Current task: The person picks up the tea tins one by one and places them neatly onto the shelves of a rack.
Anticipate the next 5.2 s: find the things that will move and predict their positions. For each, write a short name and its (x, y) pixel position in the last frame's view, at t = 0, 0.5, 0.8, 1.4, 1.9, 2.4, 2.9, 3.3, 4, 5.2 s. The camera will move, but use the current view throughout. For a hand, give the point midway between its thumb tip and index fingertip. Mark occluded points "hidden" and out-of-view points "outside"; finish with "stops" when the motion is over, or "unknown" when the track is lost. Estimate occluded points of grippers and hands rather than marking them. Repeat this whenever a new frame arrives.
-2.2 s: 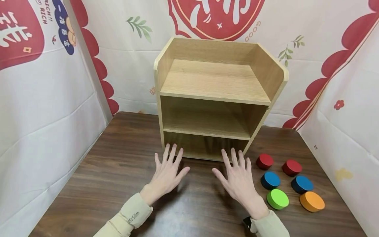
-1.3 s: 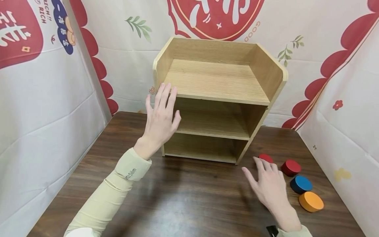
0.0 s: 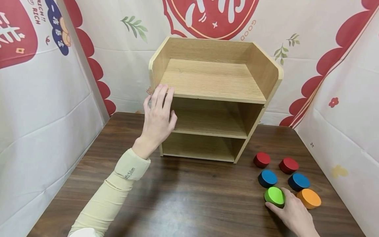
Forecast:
green round tea tin: (274, 197) (274, 196) (272, 189) (262, 169) (253, 154) (245, 141) (236, 125) (226, 108) (206, 82) (194, 81)
right hand: (279, 197) (279, 195) (276, 188) (267, 169) (258, 154) (250, 143) (241, 129) (229, 112) (210, 85) (198, 83)

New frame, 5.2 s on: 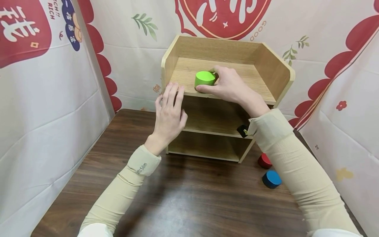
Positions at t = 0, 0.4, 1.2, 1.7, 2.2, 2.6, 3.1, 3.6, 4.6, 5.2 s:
right hand: (209, 82) (215, 80) (235, 101) (249, 123) (268, 140) (287, 145) (307, 156) (316, 171) (316, 196) (318, 202)

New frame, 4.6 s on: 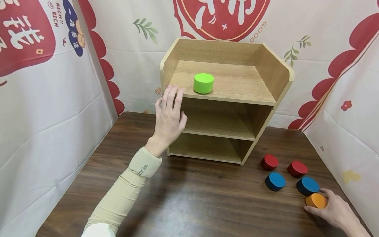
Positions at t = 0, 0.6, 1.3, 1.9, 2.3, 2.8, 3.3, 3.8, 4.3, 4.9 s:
orange round tea tin: (316, 201) (317, 202) (317, 193) (307, 177) (298, 165) (286, 150) (275, 137) (267, 125) (259, 110) (247, 89)
right hand: (321, 199) (322, 206) (321, 191) (312, 176) (302, 165) (289, 151) (278, 139) (270, 128) (262, 113) (251, 92)

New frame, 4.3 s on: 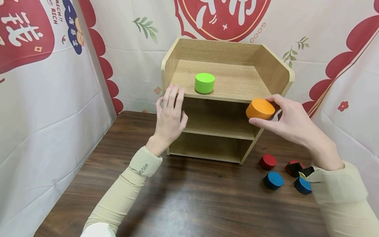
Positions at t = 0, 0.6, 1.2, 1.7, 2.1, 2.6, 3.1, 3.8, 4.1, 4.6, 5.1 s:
orange round tea tin: (260, 110) (248, 89) (244, 84) stops
left hand: (188, 101) (188, 101) (188, 100) (188, 100) (188, 100) (189, 108) (193, 129) (192, 134) stops
right hand: (263, 113) (252, 92) (247, 86) (246, 86) (248, 83) (258, 84) (273, 114) (284, 163) (283, 174) (277, 178) (278, 180)

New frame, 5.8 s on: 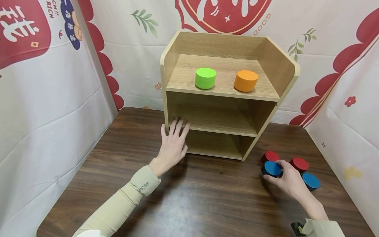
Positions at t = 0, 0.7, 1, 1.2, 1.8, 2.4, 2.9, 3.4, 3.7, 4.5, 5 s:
blue round tea tin: (271, 170) (264, 159) (259, 154) (255, 151) (238, 138) (222, 124) (211, 119) (204, 116) (202, 116) stops
right hand: (276, 170) (268, 159) (264, 155) (259, 151) (242, 139) (226, 125) (215, 119) (207, 116) (206, 116) (211, 118) (227, 128)

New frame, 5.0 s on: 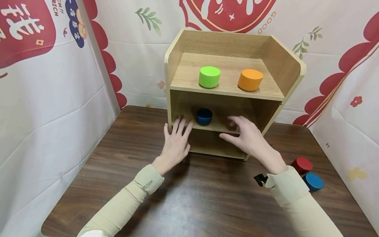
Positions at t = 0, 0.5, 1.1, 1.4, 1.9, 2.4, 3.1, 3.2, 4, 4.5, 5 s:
red round tea tin: (274, 157) (274, 157) (274, 157) (274, 157) (273, 157) (274, 158) (274, 153) (274, 153) (271, 146) (267, 146) (261, 143)
right hand: (230, 127) (256, 145) (281, 151) (281, 155) (279, 159) (280, 159) (278, 155) (278, 153) (275, 148) (271, 148) (264, 145)

